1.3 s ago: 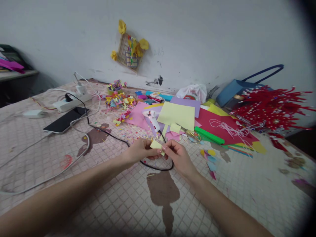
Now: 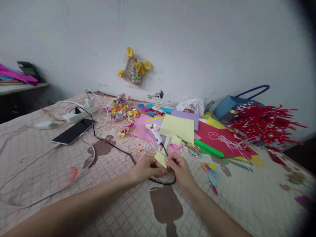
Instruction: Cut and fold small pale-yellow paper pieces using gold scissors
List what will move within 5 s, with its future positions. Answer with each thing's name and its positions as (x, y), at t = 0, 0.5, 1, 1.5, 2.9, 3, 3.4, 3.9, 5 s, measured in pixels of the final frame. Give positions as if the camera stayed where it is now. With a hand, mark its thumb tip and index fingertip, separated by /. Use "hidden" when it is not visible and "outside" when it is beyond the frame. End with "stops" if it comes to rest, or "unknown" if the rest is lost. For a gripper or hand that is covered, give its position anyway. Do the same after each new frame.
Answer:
small pale-yellow folded paper: (161, 159) (159, 161) (164, 158) (165, 158) (162, 162) (162, 162) (162, 162) (156, 150) (155, 148)
gold scissors: (191, 147) (191, 147) (191, 147) (191, 147) (191, 146) (190, 146) (193, 144) (173, 155) (166, 163)
left hand: (168, 172)/(165, 174) (168, 172)/(166, 172) (159, 151)/(161, 161) (165, 160)/(161, 165) (164, 159)/(159, 163) (165, 160)/(160, 163) (164, 160)/(159, 163) (158, 148)/(155, 152) (155, 146)/(152, 149)
right hand: (166, 159)/(169, 164) (165, 161)/(167, 167) (169, 157)/(172, 162) (177, 152)/(168, 156) (192, 149)/(195, 148) (192, 149)/(195, 148) (196, 147)/(197, 147) (173, 157)/(170, 165) (165, 168)/(167, 176)

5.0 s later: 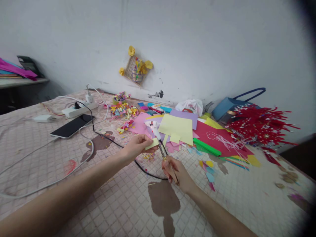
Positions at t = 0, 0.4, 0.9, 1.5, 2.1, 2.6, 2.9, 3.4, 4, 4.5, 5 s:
small pale-yellow folded paper: (154, 143) (153, 143) (153, 143) (154, 143) (162, 160) (160, 153) (159, 152) (159, 158) (154, 142) stops
gold scissors: (165, 157) (165, 157) (165, 157) (167, 157) (176, 151) (171, 155) (172, 153) (169, 156) (165, 158) stops
left hand: (154, 141)/(151, 144) (155, 141)/(151, 144) (155, 141)/(151, 143) (155, 142)/(151, 145) (166, 161)/(159, 162) (164, 156)/(160, 159) (163, 156)/(162, 156) (162, 155)/(157, 157) (154, 140)/(150, 142) stops
right hand: (163, 161)/(165, 170) (163, 161)/(166, 171) (162, 162)/(166, 171) (163, 160)/(166, 169) (169, 155)/(169, 158) (163, 159)/(165, 163) (166, 157)/(166, 162) (161, 161)/(165, 165) (165, 159)/(159, 168) (162, 161)/(161, 170) (163, 161)/(162, 170)

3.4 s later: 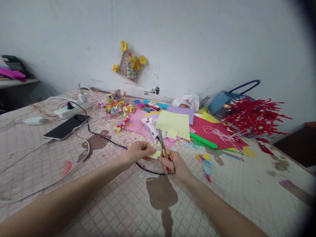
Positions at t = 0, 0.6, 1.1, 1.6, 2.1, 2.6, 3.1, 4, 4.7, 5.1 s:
small pale-yellow folded paper: (155, 155) (150, 139) (150, 139) (150, 140) (150, 139) (150, 140) (150, 139) (150, 139) (151, 142) (157, 156)
left hand: (159, 151)/(154, 154) (149, 137)/(146, 139) (149, 137)/(146, 139) (149, 137)/(146, 140) (149, 137)/(146, 140) (149, 137)/(146, 140) (149, 137)/(146, 140) (150, 137)/(146, 140) (151, 139)/(147, 141) (160, 152)/(156, 154)
right hand: (158, 157)/(162, 161) (161, 155)/(156, 164) (158, 157)/(158, 166) (159, 157)/(159, 166) (158, 157)/(159, 165) (158, 158)/(159, 166) (158, 158)/(160, 166) (158, 157)/(161, 167) (163, 151)/(163, 161) (162, 154)/(163, 158)

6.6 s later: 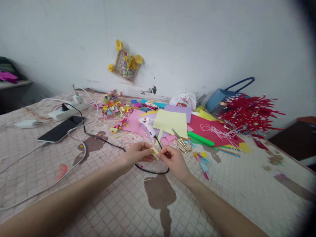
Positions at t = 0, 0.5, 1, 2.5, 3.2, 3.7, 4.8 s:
left hand: (156, 151)/(153, 151) (154, 150)/(152, 146) (155, 155)/(155, 148) (155, 155)/(157, 152) (157, 153)/(151, 151) (158, 155)/(154, 146) (162, 161)/(158, 163)
right hand: (158, 154)/(161, 158) (164, 152)/(159, 150) (162, 153)/(161, 148) (164, 150)/(164, 145) (162, 152)/(162, 150) (159, 155)/(160, 151) (162, 151)/(163, 155)

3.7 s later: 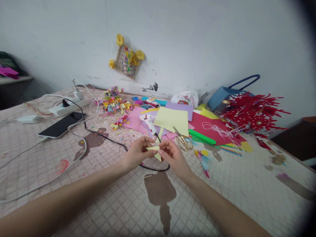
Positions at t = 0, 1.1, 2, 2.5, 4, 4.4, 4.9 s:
small pale-yellow folded paper: (156, 151) (157, 152) (158, 145) (154, 150) stops
left hand: (159, 152)/(154, 143) (162, 158)/(159, 160) (155, 144)/(157, 155) (157, 146)/(152, 151) (158, 149)/(156, 150) (157, 148)/(155, 148) (152, 147)/(152, 146)
right hand: (159, 152)/(161, 148) (162, 148)/(164, 152) (167, 147)/(165, 149) (159, 151)/(160, 157) (160, 155)/(160, 159) (162, 149)/(163, 154) (165, 148)/(162, 147)

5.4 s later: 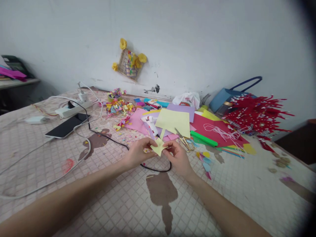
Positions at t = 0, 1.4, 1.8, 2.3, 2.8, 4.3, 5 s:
small pale-yellow folded paper: (159, 147) (159, 154) (160, 152) (158, 152) (157, 152) (156, 156) (158, 153)
left hand: (157, 154)/(157, 147) (162, 154)/(159, 148) (157, 143)/(154, 142) (164, 160)/(161, 162) (160, 151)/(158, 150) (158, 148)/(152, 153) (158, 146)/(155, 154)
right hand: (164, 150)/(164, 146) (161, 152)/(162, 154) (164, 149)/(165, 153) (163, 150)/(164, 154) (165, 154)/(161, 151) (163, 147)/(161, 155) (161, 152)/(164, 157)

